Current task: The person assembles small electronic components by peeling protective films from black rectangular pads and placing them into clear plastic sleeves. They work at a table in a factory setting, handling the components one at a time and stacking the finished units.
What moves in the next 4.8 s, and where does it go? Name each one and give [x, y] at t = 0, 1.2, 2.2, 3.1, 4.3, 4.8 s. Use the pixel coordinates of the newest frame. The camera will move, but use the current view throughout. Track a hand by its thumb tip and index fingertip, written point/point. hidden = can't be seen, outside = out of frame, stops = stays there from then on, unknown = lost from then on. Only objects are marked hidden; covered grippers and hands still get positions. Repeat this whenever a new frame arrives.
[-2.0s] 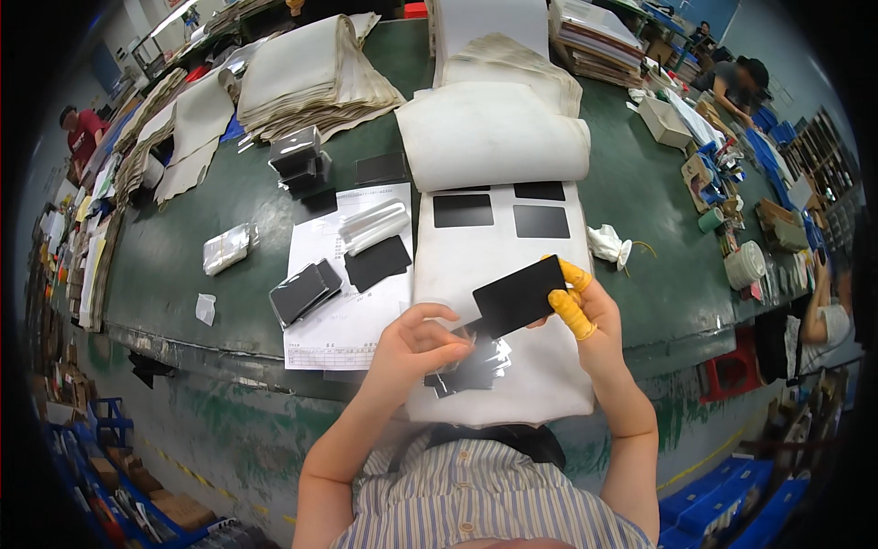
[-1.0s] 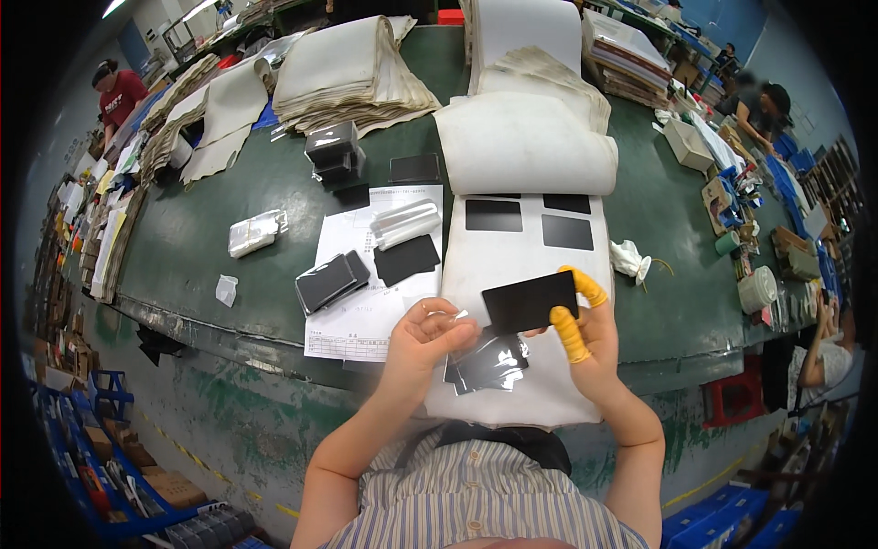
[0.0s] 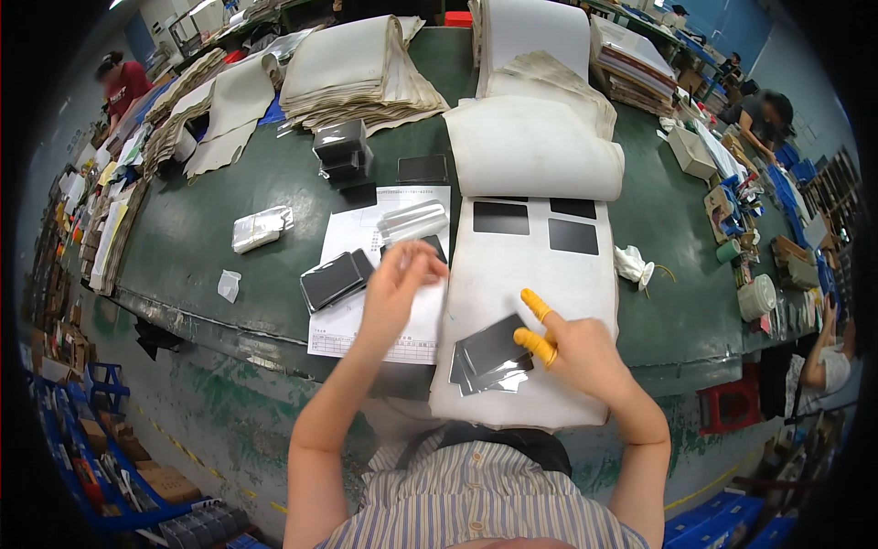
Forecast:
black rectangular pad: [501, 218] [541, 252] [498, 311] [497, 346] stops
black rectangular pad: [573, 236] [573, 236] [573, 236] [578, 236] [585, 268] [570, 274]
clear plastic sleeve: hidden hidden [480, 322] [497, 346] stops
clear plastic sleeve: hidden hidden hidden [425, 215] [490, 268] [491, 275]
left hand: [427, 260]/[436, 254] [470, 314]/[463, 276] [483, 314]/[482, 301] [429, 241]/[432, 226] [474, 249]/[470, 248] [471, 251]/[487, 249]
right hand: [529, 341]/[541, 320] [553, 253]/[553, 246] [530, 303]/[515, 276] [583, 259]/[594, 229] [609, 250]/[588, 248] [594, 260]/[574, 254]

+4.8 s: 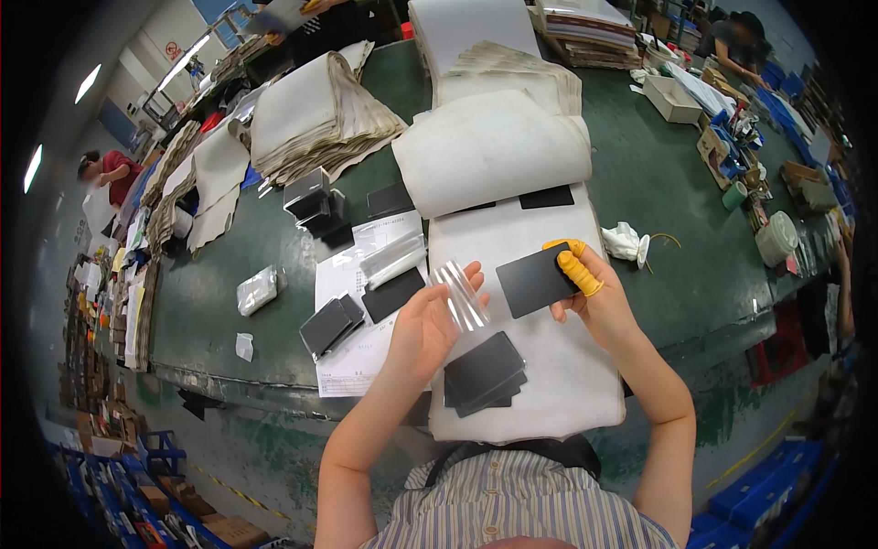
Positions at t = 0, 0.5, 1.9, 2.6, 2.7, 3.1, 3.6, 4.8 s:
black rectangular pad: [538, 280] [532, 275] [465, 348] [418, 352] [412, 350] [386, 365] stops
black rectangular pad: [476, 207] [476, 207] [476, 207] [476, 207] [469, 197] [471, 230] [474, 210] [452, 310]
clear plastic sleeve: [461, 296] [466, 332] [439, 367] [412, 352] [407, 350] [386, 365] stops
clear plastic sleeve: hidden hidden hidden hidden hidden [367, 312] [370, 322] [388, 344]
large white paper sheet: [494, 154] [494, 154] [494, 154] [495, 138] [491, 122] [492, 155] stops
left hand: [439, 276]/[458, 268] [460, 295]/[460, 290] [475, 338]/[471, 319] [463, 329]/[469, 321] [459, 326]/[468, 322] [405, 308]/[410, 289] [408, 320]/[420, 321] [436, 331]/[438, 323]
right hand: [567, 255]/[547, 253] [567, 268]/[545, 248] [509, 341]/[502, 293] [499, 201]/[495, 182] [495, 203]/[490, 177] [507, 242]/[503, 222] [496, 226]/[497, 211] [475, 296]/[469, 265]

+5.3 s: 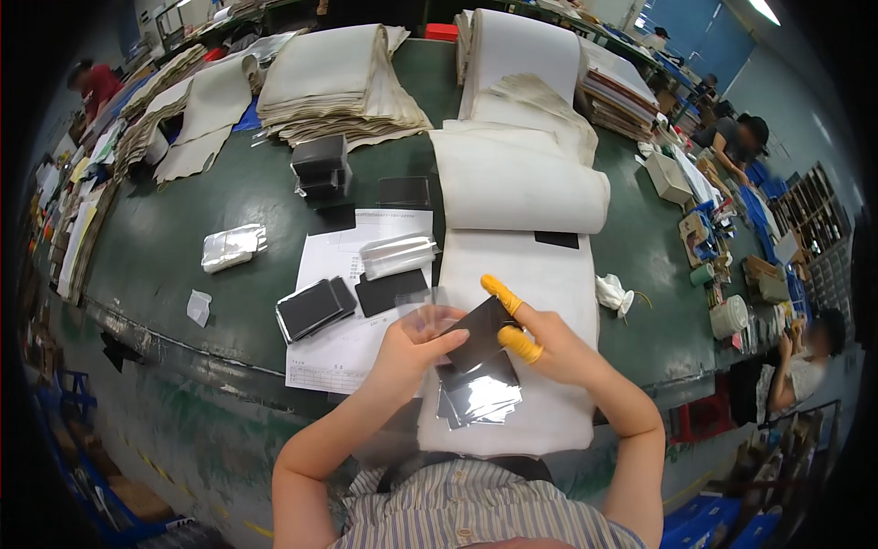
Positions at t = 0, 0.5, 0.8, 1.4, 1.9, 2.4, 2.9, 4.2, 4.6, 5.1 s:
black rectangular pad: [476, 334] [480, 362] [480, 362] [480, 362] [480, 362] hidden hidden hidden hidden hidden
black rectangular pad: [557, 239] [550, 263] [549, 274] [579, 253] [542, 326] [485, 369] [479, 357] [489, 367] stops
clear plastic sleeve: [461, 346] [481, 363] [481, 363] [481, 363] [481, 363] hidden hidden hidden hidden hidden
clear plastic sleeve: [418, 313] [414, 309] [416, 310] [441, 357] [457, 352] [471, 379] [474, 363] [489, 367] stops
large white paper sheet: [521, 184] [521, 184] [521, 184] [521, 184] [521, 184] [521, 184] [521, 184] [556, 200] [536, 321] [522, 150]
left hand: [461, 336]/[462, 316] [433, 309]/[446, 309] [430, 309]/[443, 307] [453, 338]/[458, 338] [479, 366]/[464, 347] [470, 360]/[463, 340] [452, 300]/[449, 282] [549, 256]/[554, 242] [468, 322]/[500, 321] [512, 218]/[528, 202]
right hand: [506, 324]/[495, 292] [564, 289]/[571, 266] [565, 294]/[569, 267] [589, 262]/[586, 253] [564, 327]/[558, 293] [513, 358]/[502, 318] [512, 360]/[505, 326] [509, 233]/[517, 211] [550, 384]/[545, 358] [540, 153]/[544, 142]

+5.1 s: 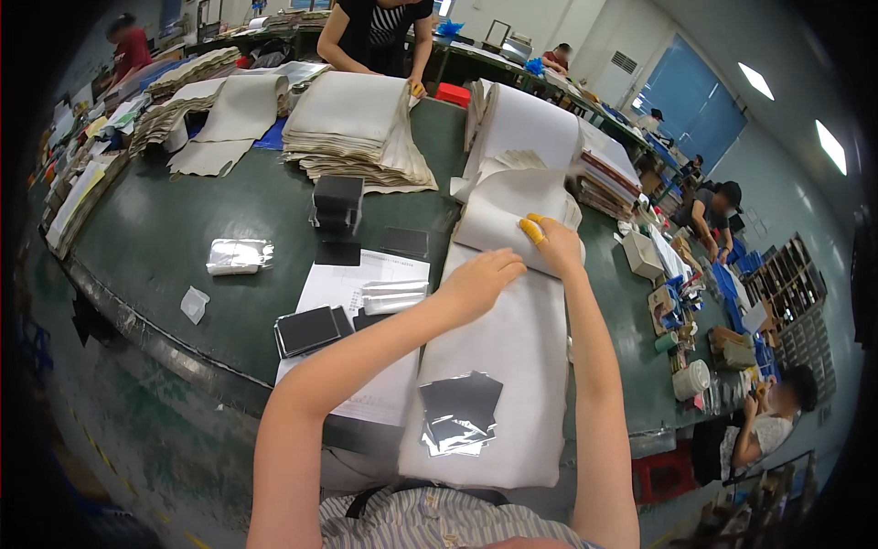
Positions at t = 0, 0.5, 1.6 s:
large white paper sheet: [517, 220] [520, 226] [522, 247]
left hand: [501, 278]/[516, 265] [464, 276]/[471, 264] [403, 315]/[387, 279]
right hand: [531, 224]/[535, 215] [527, 270]/[530, 247] [464, 452]/[474, 382]

